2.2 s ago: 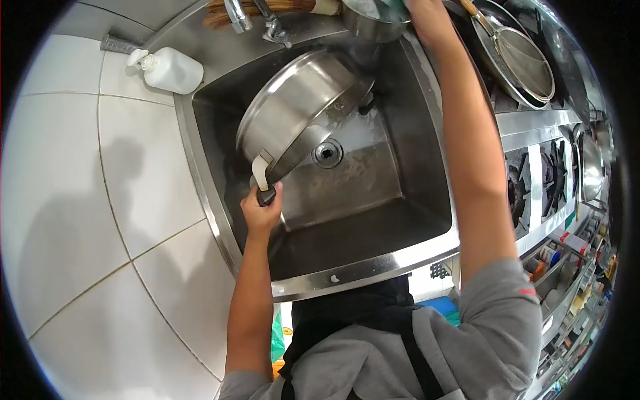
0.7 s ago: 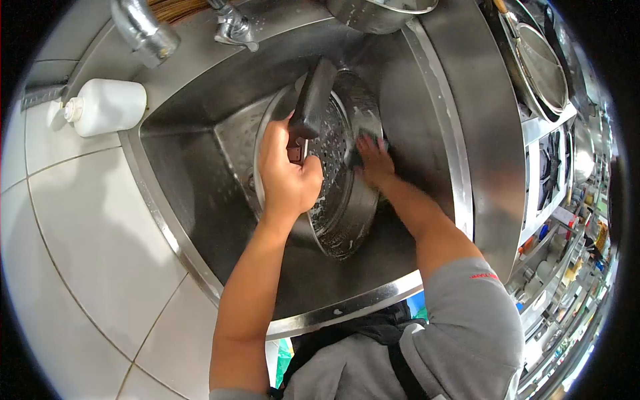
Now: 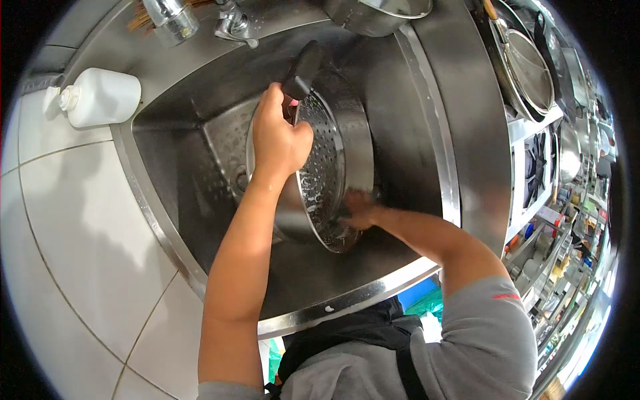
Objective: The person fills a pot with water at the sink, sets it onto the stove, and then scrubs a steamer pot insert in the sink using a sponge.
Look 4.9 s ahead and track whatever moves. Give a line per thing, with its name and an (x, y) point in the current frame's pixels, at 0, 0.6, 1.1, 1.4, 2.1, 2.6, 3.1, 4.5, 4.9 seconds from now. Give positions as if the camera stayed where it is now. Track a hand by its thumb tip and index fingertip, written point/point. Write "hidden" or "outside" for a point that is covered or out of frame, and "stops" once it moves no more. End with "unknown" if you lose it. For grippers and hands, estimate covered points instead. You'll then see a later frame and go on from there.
perforated steel steamer insert: (315, 160) (310, 154) (306, 157) (303, 159) (277, 140) (304, 135) (301, 132) (319, 120) (317, 120)
green scouring sponge: (346, 212) (351, 143) (352, 128) (345, 125) (326, 116) (313, 110) (311, 110) hidden hidden
left hand: (297, 119)/(291, 99) (295, 120)/(291, 102) (267, 127)/(264, 104) (262, 127)/(257, 106) (274, 181)/(250, 138) (310, 156)/(305, 113) (310, 149)/(304, 110) (318, 131)/(313, 95) (311, 126)/(309, 96)
right hand: (340, 219)/(345, 191) (346, 161)/(350, 136) (345, 145)/(340, 123) (304, 248)/(304, 242) (239, 184)/(203, 192) (287, 134)/(290, 108) (279, 136)/(284, 110) (265, 166)/(263, 144) (264, 161)/(262, 144)

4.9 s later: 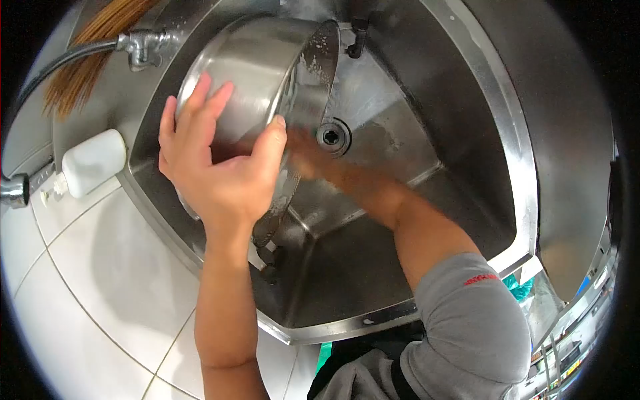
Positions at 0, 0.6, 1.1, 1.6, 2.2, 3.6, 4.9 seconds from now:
perforated steel steamer insert: (262, 112) (262, 103) (251, 101) (251, 149) (186, 229) (237, 212) (217, 250)
green scouring sponge: hidden hidden hidden hidden (206, 218) (297, 218) (322, 253)
left hand: (262, 123)/(230, 88) (270, 119)/(239, 87) (268, 102)/(239, 76) (287, 67)/(250, 41) (218, 304)/(196, 306) (182, 215)/(154, 209) (186, 218)/(166, 198)
right hand: (289, 152)/(280, 134) (294, 188)/(281, 172) (279, 180)/(269, 162) (223, 221)/(221, 226) (182, 181)/(172, 212) (292, 236)/(318, 207) (318, 268)/(316, 243)

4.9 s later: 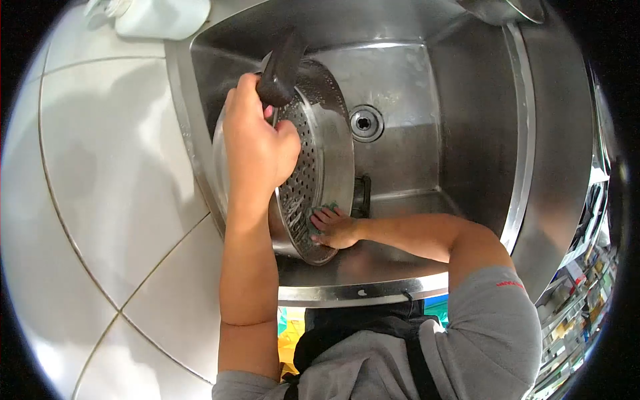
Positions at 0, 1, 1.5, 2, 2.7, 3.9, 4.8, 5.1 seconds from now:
perforated steel steamer insert: (295, 165) (295, 152) (303, 151) (306, 147) (319, 163) (328, 194) (342, 142) (343, 139)
green scouring sponge: (322, 220) (330, 167) (333, 109) (306, 70) hidden (340, 147) (279, 111) (295, 201)
left hand: (275, 116)/(268, 84) (284, 96)/(281, 61) (290, 84)/(297, 54) (293, 79)/(301, 48) (283, 68)/(275, 68) (310, 109)/(294, 97) (292, 122)/(288, 94) (292, 125)/(288, 98)
right hand: (316, 233)/(317, 210) (329, 181)/(329, 152) (338, 127)/(329, 101) (326, 95)/(304, 80) (286, 55)/(262, 56) (342, 154)/(335, 147) (252, 159)/(258, 123) (287, 208)/(297, 182)

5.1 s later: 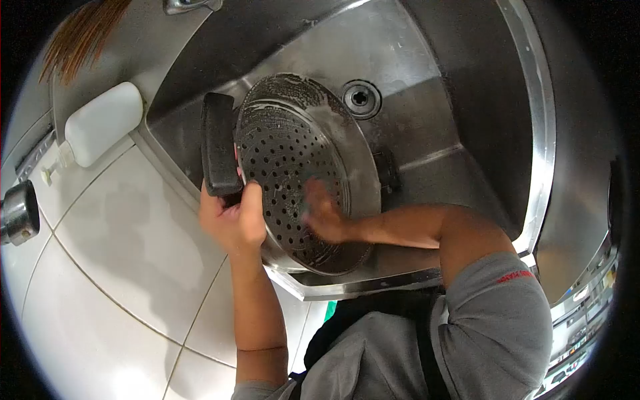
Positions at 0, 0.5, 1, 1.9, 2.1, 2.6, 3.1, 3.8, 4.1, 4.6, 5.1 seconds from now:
perforated steel steamer insert: (302, 175) (293, 208) (343, 205) (383, 233) (351, 203) (317, 201) (314, 228) (298, 224) (311, 223) (319, 216) (300, 225)
green scouring sponge: (308, 205) (337, 196) (394, 179) hidden hidden hidden (285, 247) (273, 277) (259, 208) (245, 90) (328, 153)
left hand: (248, 185)/(232, 163) (243, 185)/(235, 177) (223, 137)/(209, 129) (361, 232)/(344, 238) (309, 224)/(321, 227) (278, 214)/(303, 206) (257, 253)/(288, 224) (281, 261)/(305, 246) (287, 255)/(302, 247) (290, 249)/(303, 244) (253, 245)/(272, 234)
right hand: (302, 215)/(305, 186) (310, 196)/(315, 184) (403, 188)/(394, 176) unknown

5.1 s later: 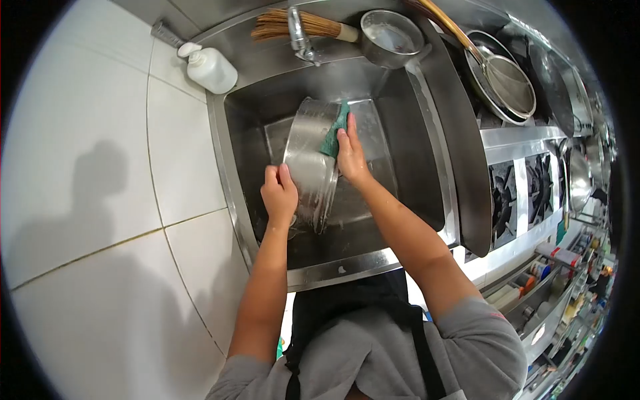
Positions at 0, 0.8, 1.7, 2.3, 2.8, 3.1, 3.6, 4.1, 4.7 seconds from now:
perforated steel steamer insert: (312, 162) (326, 146) (321, 152) (322, 156) (325, 153) stops
green scouring sponge: (335, 133) (326, 178) (344, 103) (367, 132) (341, 168) (348, 131) (342, 125) (337, 127) (344, 100)
left hand: (283, 164)/(287, 174) (295, 142)/(295, 159) stops
right hand: (340, 134)/(351, 114) (332, 205)/(318, 189) (355, 116)/(349, 97) (370, 128)/(369, 114) (341, 172)/(352, 147) (354, 130)/(362, 111) (348, 144)/(347, 117) (347, 149)/(341, 118) (355, 111)/(351, 91)

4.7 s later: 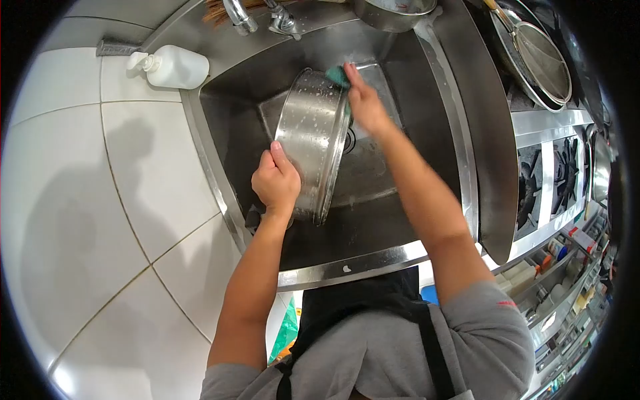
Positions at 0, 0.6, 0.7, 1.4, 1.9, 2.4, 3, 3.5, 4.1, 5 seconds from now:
perforated steel steamer insert: (313, 144) (313, 146) (311, 146) (321, 159) (297, 162) (299, 162) (306, 163) (308, 168) (309, 164) (306, 173)
green scouring sponge: (338, 76) (343, 73) (339, 81) (331, 192) (302, 119) (305, 90) (315, 87) (312, 91) outside outside
left hand: (276, 143)/(281, 159) (278, 143)/(282, 158) (276, 144)/(281, 160) (282, 152)/(287, 168) (257, 163)/(266, 176) (265, 160)/(274, 174) (273, 157)/(281, 173) (276, 162)/(286, 177) (274, 162)/(284, 174) (270, 163)/(281, 173)
right hand: (352, 89)/(346, 64) (352, 80)/(344, 66) (354, 93)/(347, 73) (339, 213)/(336, 186) (313, 141)/(306, 115) (314, 97)/(306, 91) (322, 94)/(320, 80) (317, 97)/(317, 80) (416, 19)/outside outside

